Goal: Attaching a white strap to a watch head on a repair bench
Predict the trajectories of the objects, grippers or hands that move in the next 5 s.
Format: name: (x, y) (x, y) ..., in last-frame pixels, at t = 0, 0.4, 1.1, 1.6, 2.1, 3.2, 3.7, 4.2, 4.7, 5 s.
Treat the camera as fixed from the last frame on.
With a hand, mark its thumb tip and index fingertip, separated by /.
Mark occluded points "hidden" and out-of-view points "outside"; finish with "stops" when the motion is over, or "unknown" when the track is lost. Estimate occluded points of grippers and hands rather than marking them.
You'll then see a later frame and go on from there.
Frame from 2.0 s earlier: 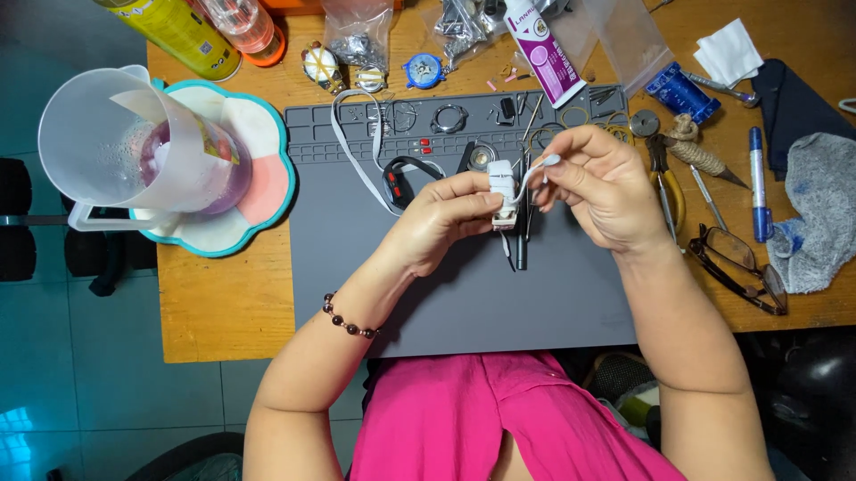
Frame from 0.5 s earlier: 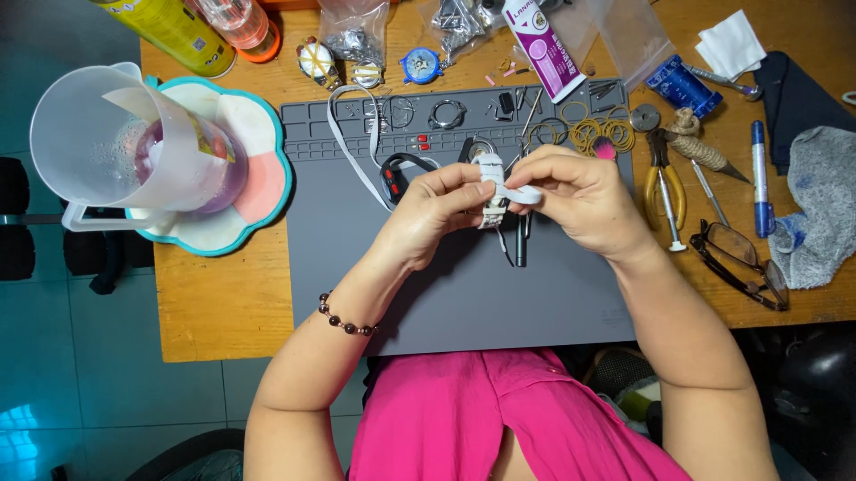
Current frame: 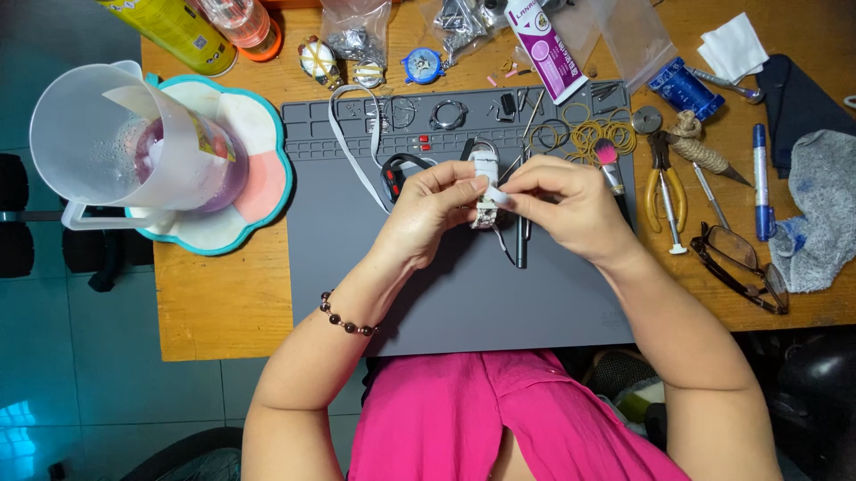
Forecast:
white wristwatch with link band: (484, 184) (473, 159) (466, 159) (454, 145) (477, 161) (535, 152) (515, 181) (507, 195) (496, 175) (467, 139)
flat white shoelace: (350, 155) (350, 152) (349, 151) (348, 145) (351, 149) (401, 99) (402, 100) (399, 98) (402, 112) (499, 180)
left hand: (490, 182)/(492, 173) (467, 161)/(467, 160) (463, 161)/(460, 156) (446, 147)/(445, 139) (474, 168)/(471, 156) (477, 163)/(476, 126) (523, 216)/(522, 189) (505, 191)/(517, 186) (486, 178)/(492, 172) (468, 151)/(463, 144)
right hand: (498, 199)/(498, 192) (490, 189)/(501, 175) (509, 184)/(509, 189) (544, 165)/(546, 143) (480, 208)/(496, 201) (548, 176)/(551, 157) (569, 153)/(571, 140) (536, 171)/(535, 163) (535, 169)/(523, 165) (512, 208)/(502, 215)

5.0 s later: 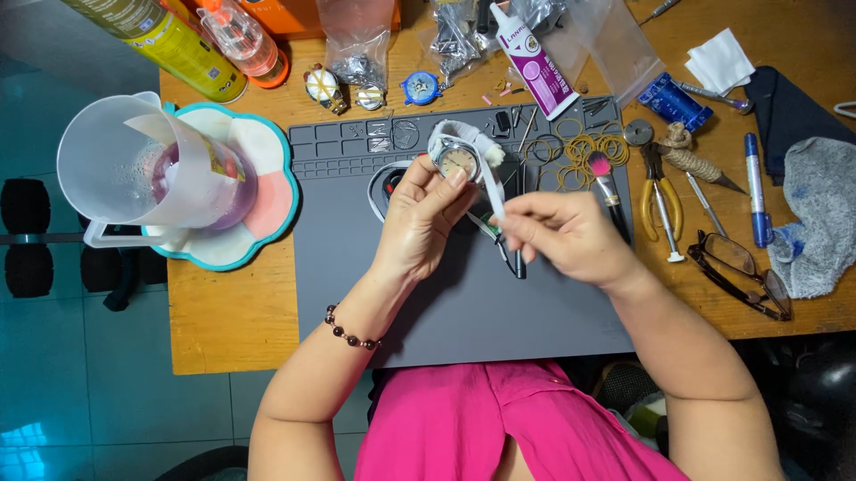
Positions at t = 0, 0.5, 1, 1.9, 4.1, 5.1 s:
white wristwatch with link band: (460, 156) (475, 172) (453, 160) (449, 160) (440, 151) (471, 169)
flat white shoelace: (492, 194) (485, 200) (484, 213) (505, 173) (617, 114) (628, 143)
left hand: (461, 168)/(457, 161) (483, 191)/(479, 177) (461, 180)/(458, 172) (454, 181)/(448, 173) (440, 169)/(420, 160) (473, 188)/(467, 168)
right hand: (505, 221)/(496, 227) (468, 234)/(474, 261) (486, 240)/(485, 260) (523, 180)/(519, 152) (792, 62)/(841, 57) (506, 206)/(509, 212)

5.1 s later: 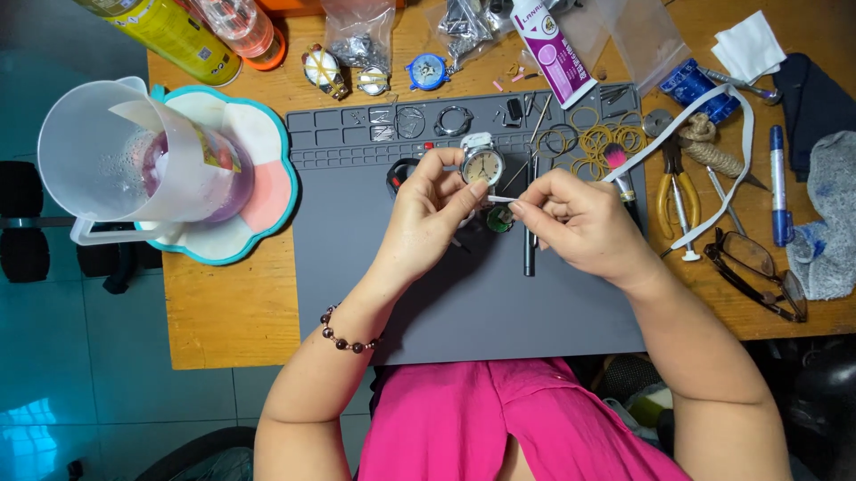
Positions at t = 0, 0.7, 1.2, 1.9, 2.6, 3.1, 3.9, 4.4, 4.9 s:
white wristwatch with link band: (481, 166) (497, 183) (502, 185) (513, 183) (529, 172) (535, 163) (532, 163) (515, 179) (488, 163)
flat white shoelace: (655, 143) (671, 118) (671, 123) (673, 122) (674, 122) (669, 108) (669, 112) (658, 119) (648, 121)
left hand: (483, 186)/(477, 164) (491, 193)/(496, 180) (496, 198)/(504, 182) (507, 209)/(511, 184) (507, 205)/(506, 208) (503, 189)/(505, 200) (514, 199)/(522, 201) (516, 215)/(518, 201) (515, 196)/(510, 179)
right hand: (518, 207)/(522, 214) (534, 193)/(523, 196) (513, 197)/(514, 194) (513, 190)/(514, 190) (527, 172)/(526, 166) (536, 164)/(537, 159) (527, 167)/(531, 161) (519, 182)/(526, 168) (525, 188)/(521, 184)

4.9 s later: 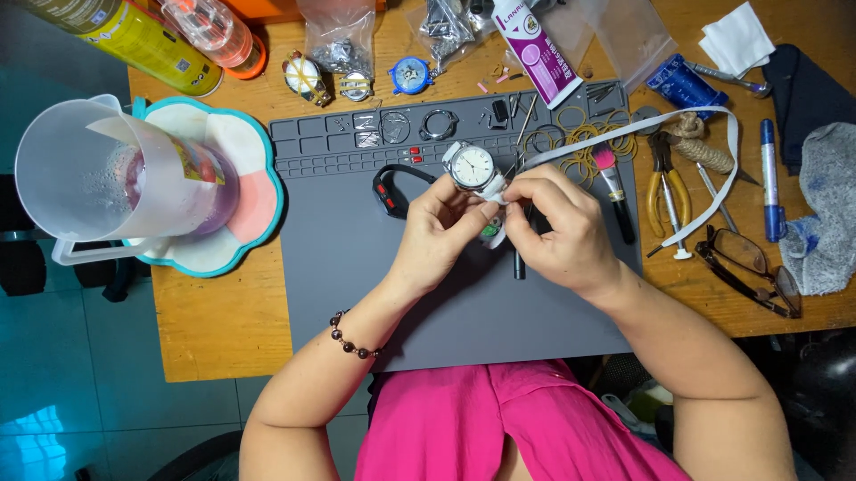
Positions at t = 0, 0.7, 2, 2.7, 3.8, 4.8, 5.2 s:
white wristwatch with link band: (473, 171) (464, 167) (424, 143) (466, 163) (477, 163) (490, 170) (486, 172)
flat white shoelace: (633, 127) (625, 134) (596, 139) (622, 129) (633, 128) stops
left hand: (501, 204)/(496, 187) (486, 190)/(481, 187) (444, 165)/(438, 167) (471, 191)/(470, 193) (483, 188)/(487, 194) (491, 191)/(489, 182) (483, 192)/(485, 188)
right hand: (511, 197)/(506, 193) (503, 222)/(500, 221) unknown

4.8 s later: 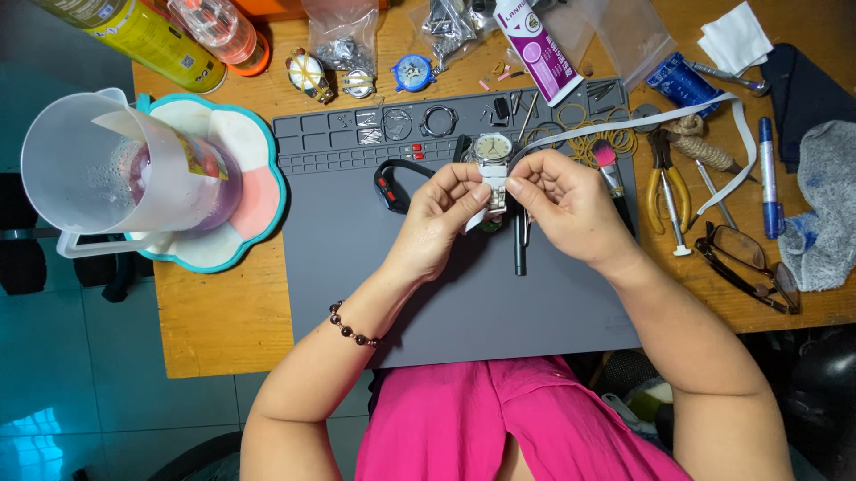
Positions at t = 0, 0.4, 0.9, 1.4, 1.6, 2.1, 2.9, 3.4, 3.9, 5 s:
white wristwatch with link band: (492, 166) (488, 168) (495, 174) (492, 166) (503, 167) (513, 157) (513, 156) (496, 164) (460, 155) (473, 159)
flat white shoelace: (637, 123) (636, 119) (647, 120) (652, 121) (644, 121) (643, 132) (650, 132) (644, 135) (635, 132) (524, 174)
left hand: (492, 187)/(491, 177) (485, 188)/(487, 184) (491, 200)/(496, 190) (493, 194)/(493, 188) (504, 205)/(499, 190) (490, 199)/(493, 200) (495, 197)/(490, 185) (502, 203)/(502, 193) (490, 181)/(486, 178) (482, 190)/(478, 191)
right hand: (514, 181)/(511, 179) (509, 185)/(500, 186) (508, 179)/(508, 174) (518, 166)/(516, 173) (497, 180)/(498, 178) (507, 172)/(505, 174) (507, 174)/(504, 172) (505, 178)/(496, 181) (503, 197)/(509, 169) (548, 180)/(548, 165)

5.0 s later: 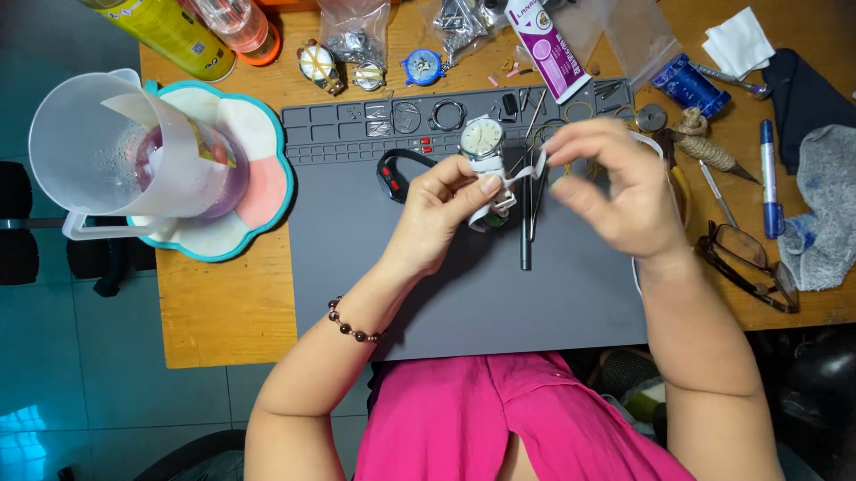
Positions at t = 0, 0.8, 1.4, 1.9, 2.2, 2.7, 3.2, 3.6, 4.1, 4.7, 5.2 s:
white wristwatch with link band: (484, 152) (506, 161) (508, 167) (501, 158) (510, 152) (508, 150) (504, 154) (470, 140) (481, 156) (472, 152) (329, 74)
flat white shoelace: (535, 168) (618, 134) (633, 136) (631, 135) (620, 140) (619, 140) (620, 140) (610, 137) (602, 140) (511, 210) (525, 192)
left hand: (493, 184)/(488, 185) (505, 184)/(517, 182) (501, 189)/(516, 186) (512, 196)/(513, 187) (494, 192)/(498, 192) (502, 197)/(505, 199) (506, 198)/(498, 185) (494, 181)/(483, 178) (499, 191)/(479, 195) (487, 189)/(471, 190) (368, 119)/(356, 127)
right hand: (558, 174)/(559, 159) (535, 188)/(532, 185) (510, 182)/(511, 179) (514, 174)/(512, 180) (517, 167)/(520, 173) (518, 169)/(519, 171) (518, 174)/(515, 178) (511, 193)/(526, 158) (506, 201)/(519, 173) (525, 235)/(525, 216) (660, 220)/(637, 203)

